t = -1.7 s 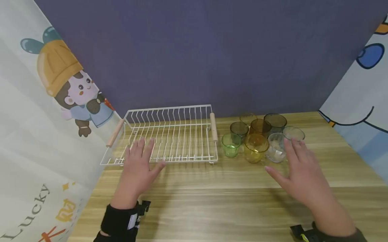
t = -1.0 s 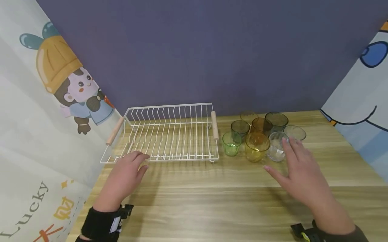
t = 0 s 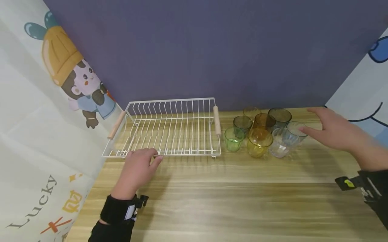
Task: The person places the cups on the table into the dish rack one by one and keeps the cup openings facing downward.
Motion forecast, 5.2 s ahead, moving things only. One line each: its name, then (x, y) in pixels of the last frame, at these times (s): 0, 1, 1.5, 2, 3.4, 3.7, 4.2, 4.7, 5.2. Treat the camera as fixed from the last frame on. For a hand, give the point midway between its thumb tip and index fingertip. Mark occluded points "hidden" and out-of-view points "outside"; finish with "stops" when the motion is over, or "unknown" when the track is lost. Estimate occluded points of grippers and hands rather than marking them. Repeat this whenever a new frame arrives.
clear blue-tinted glass: (294, 133) hidden hidden (309, 117) (240, 130) (236, 131) (234, 133) (232, 135) (222, 140)
left hand: (160, 158) (160, 158) (161, 158) (161, 158) (160, 158) (160, 158) (158, 146) (199, 134) (212, 135)

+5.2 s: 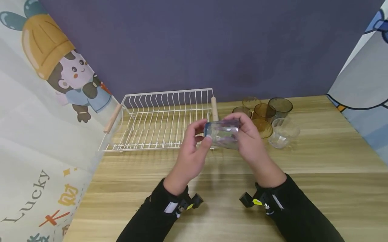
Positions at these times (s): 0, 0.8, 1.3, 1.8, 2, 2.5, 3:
clear blue-tinted glass: (222, 133) (212, 140) (202, 138) (177, 127) (175, 126) stops
left hand: (211, 128) (210, 130) (199, 127) (170, 118) (168, 117) (168, 118) (165, 118)
right hand: (231, 123) (219, 130) (216, 130) (212, 132) (213, 131) (221, 118) (214, 113)

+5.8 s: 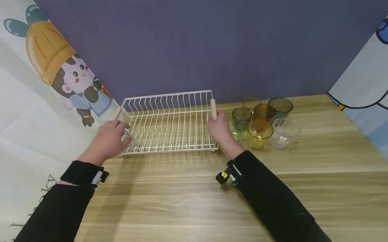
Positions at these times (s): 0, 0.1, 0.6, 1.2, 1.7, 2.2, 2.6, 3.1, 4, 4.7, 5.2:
left hand: (129, 134) (130, 135) (142, 149) (159, 157) (166, 155) (170, 157) stops

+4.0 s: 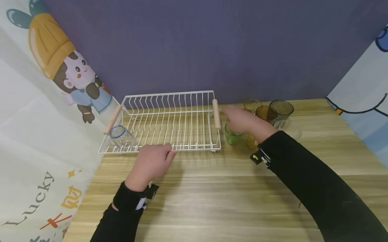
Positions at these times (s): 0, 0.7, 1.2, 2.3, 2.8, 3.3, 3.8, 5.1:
light green glass: (233, 136) (232, 138) (233, 138) (237, 125) (230, 126) (214, 135) (211, 137) (201, 143)
left hand: (171, 157) (171, 157) (171, 157) (172, 157) (172, 157) (173, 149) (176, 144) (199, 135)
right hand: (227, 115) (226, 133) (227, 130) (245, 112) (237, 114) (219, 122) (215, 123) (208, 129)

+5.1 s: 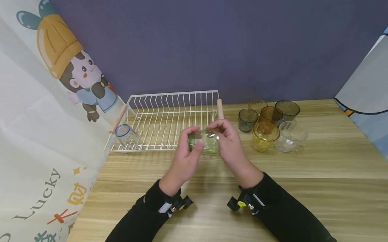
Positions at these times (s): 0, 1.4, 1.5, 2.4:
light green glass: (205, 143) (198, 139) (198, 139) (174, 133)
left hand: (203, 134) (195, 132) (195, 132) (172, 128)
right hand: (212, 129) (222, 105) (221, 106) (216, 110)

